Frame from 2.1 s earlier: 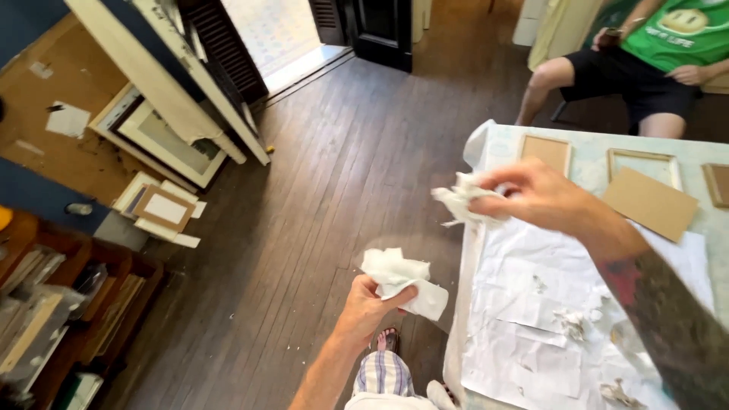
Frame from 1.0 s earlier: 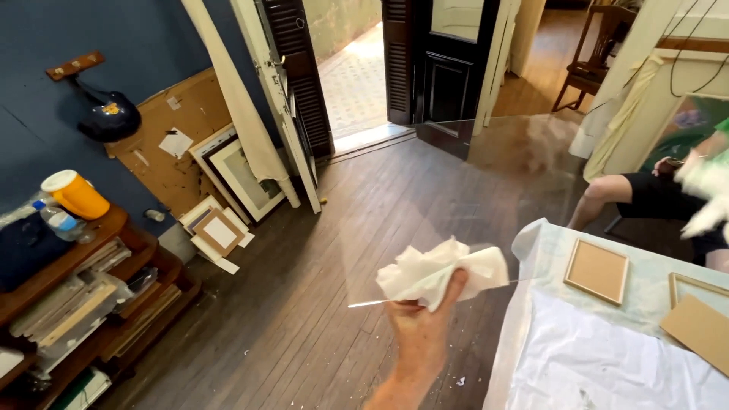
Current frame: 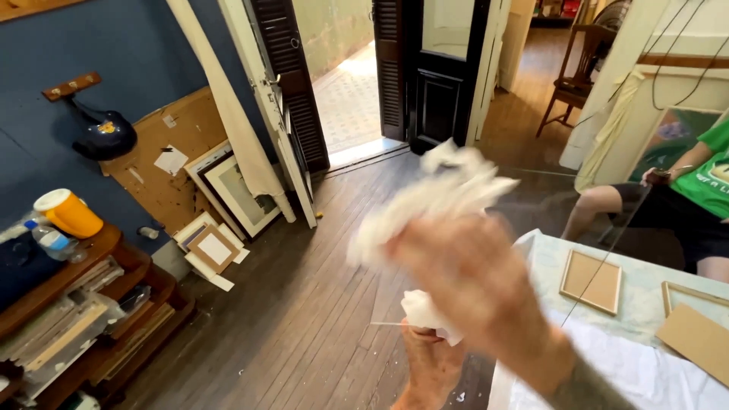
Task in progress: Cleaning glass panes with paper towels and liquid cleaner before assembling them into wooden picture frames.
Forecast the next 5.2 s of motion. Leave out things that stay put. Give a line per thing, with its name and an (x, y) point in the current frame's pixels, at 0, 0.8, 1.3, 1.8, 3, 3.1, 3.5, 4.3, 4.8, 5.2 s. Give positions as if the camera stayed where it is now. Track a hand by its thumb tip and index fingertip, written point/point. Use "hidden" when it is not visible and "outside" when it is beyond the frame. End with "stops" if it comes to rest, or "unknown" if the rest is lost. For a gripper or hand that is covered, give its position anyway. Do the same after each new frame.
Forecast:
clear glass pane: (490, 251) (491, 256) (504, 272) (502, 277) (430, 238) (429, 226) (417, 214) (437, 212) (433, 233) (465, 246)
folded white paper towel: (428, 314) (449, 318) (459, 323) (457, 328) (416, 300) (411, 292) (402, 282) (420, 282) (419, 301) (430, 304)
tattered white paper towel wad: (433, 199) (496, 55) (489, 174) (458, 152) (550, 183) (504, 217) (565, 306) (536, 285) (613, 191) (570, 304)
left hand: (487, 318)/(471, 329) (477, 326)/(467, 322) (493, 333)/(480, 335) (486, 340)/(457, 348) (437, 308)/(419, 281) (428, 297)/(411, 272) (422, 287)/(408, 265) (441, 289)/(435, 273) (440, 309)/(429, 295) (445, 312)/(443, 297)
right hand: (410, 243)/(402, 221) (554, 46)/(563, 30) (454, 234)/(457, 224) (436, 225)/(455, 196) (576, 206)/(580, 205) (558, 279)/(551, 271) (591, 337)/(581, 314) (531, 290)/(527, 277) (643, 195)/(640, 179) (608, 312)/(598, 284)

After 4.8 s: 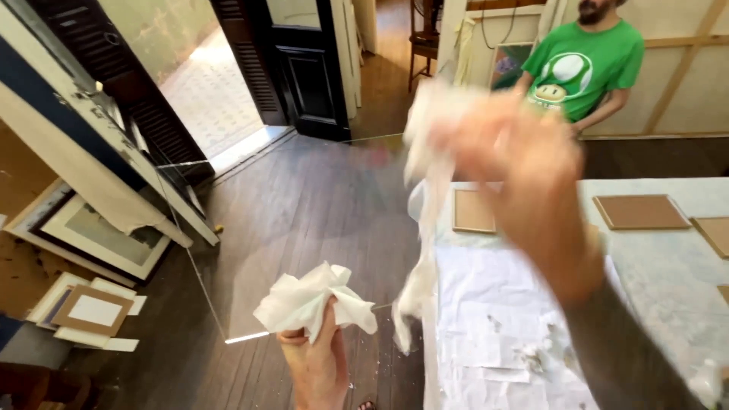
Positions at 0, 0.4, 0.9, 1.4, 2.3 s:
clear glass pane: (308, 228) (343, 230) (345, 240) (383, 285) (381, 347)
folded white paper towel: (313, 302) (324, 301) (328, 307) (336, 319) (325, 360)
tattered white paper towel wad: (433, 148) (442, 255) (415, 302) (589, 91) (479, 196)
left hand: (335, 301)/(323, 290) (340, 303)/(335, 288) (350, 313)/(346, 295) (355, 335)/(353, 322) (337, 393)/(342, 389)
right hand: (457, 145)/(450, 131) (471, 252)/(460, 228) (446, 280)/(435, 279) (595, 147)/(572, 89) (497, 241)/(496, 225)

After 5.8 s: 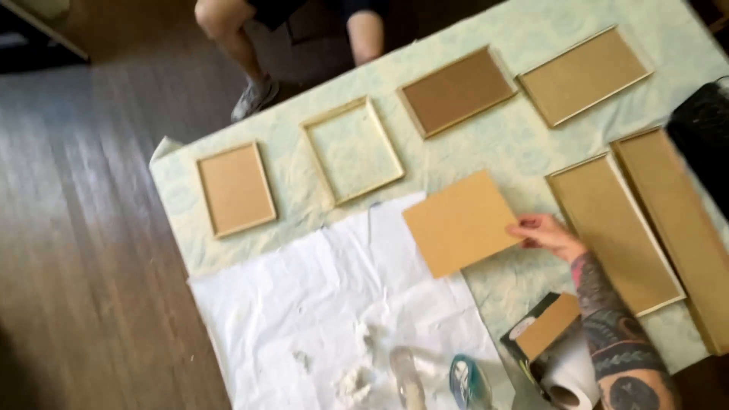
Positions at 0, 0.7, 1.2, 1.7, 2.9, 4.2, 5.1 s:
clear glass pane: hidden hidden (213, 392) (245, 287) (271, 295) (294, 292) (341, 265)
folded white paper towel: hidden hidden outside (228, 329) (289, 323) (277, 324) (302, 246)
light tan backing board: (461, 223) (445, 230) stops
open gold wooden picture frame: (352, 150) (343, 147) (349, 257) (320, 293) (313, 299) (292, 303) (335, 264)
right hand: (508, 228)/(511, 224) (403, 163)/(411, 157) (402, 185)/(396, 184) (358, 224)/(354, 221) (340, 241)/(346, 224) (302, 255)/(311, 228) (358, 225)/(360, 209)

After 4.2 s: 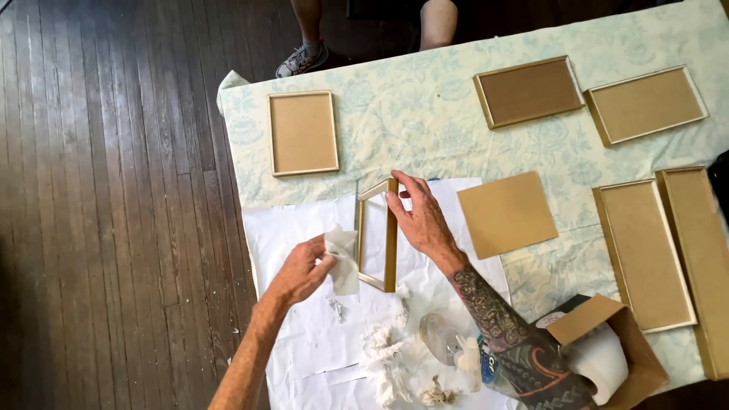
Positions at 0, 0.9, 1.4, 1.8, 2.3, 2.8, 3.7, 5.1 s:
clear glass pane: (357, 233) (380, 227) (406, 152) (412, 127) (414, 132) hidden hidden hidden
folded white paper towel: (342, 257) (363, 195) (372, 171) (377, 159) (473, 249) (391, 169) (377, 168) (467, 233)
light tan backing board: (507, 214) (507, 214) (507, 214) (507, 214) (508, 206) (442, 122) (421, 119) (427, 119)
open gold wooden picture frame: (377, 235) (384, 221) (416, 143) (424, 119) stops
left hand: (337, 259)/(345, 257) (353, 231)/(349, 236) (377, 151)/(363, 156) (382, 137)/(371, 142) (479, 233)/(460, 227) (397, 156)/(378, 144) (381, 170)/(373, 146) (358, 301)/(368, 299)
right hand: (387, 195)/(394, 173) (416, 189)/(420, 176) (438, 122)/(446, 121) (452, 104)/(461, 97) (543, 199)/(543, 193) (476, 128)/(481, 111) (460, 126)/(460, 109) (477, 245)/(490, 223)

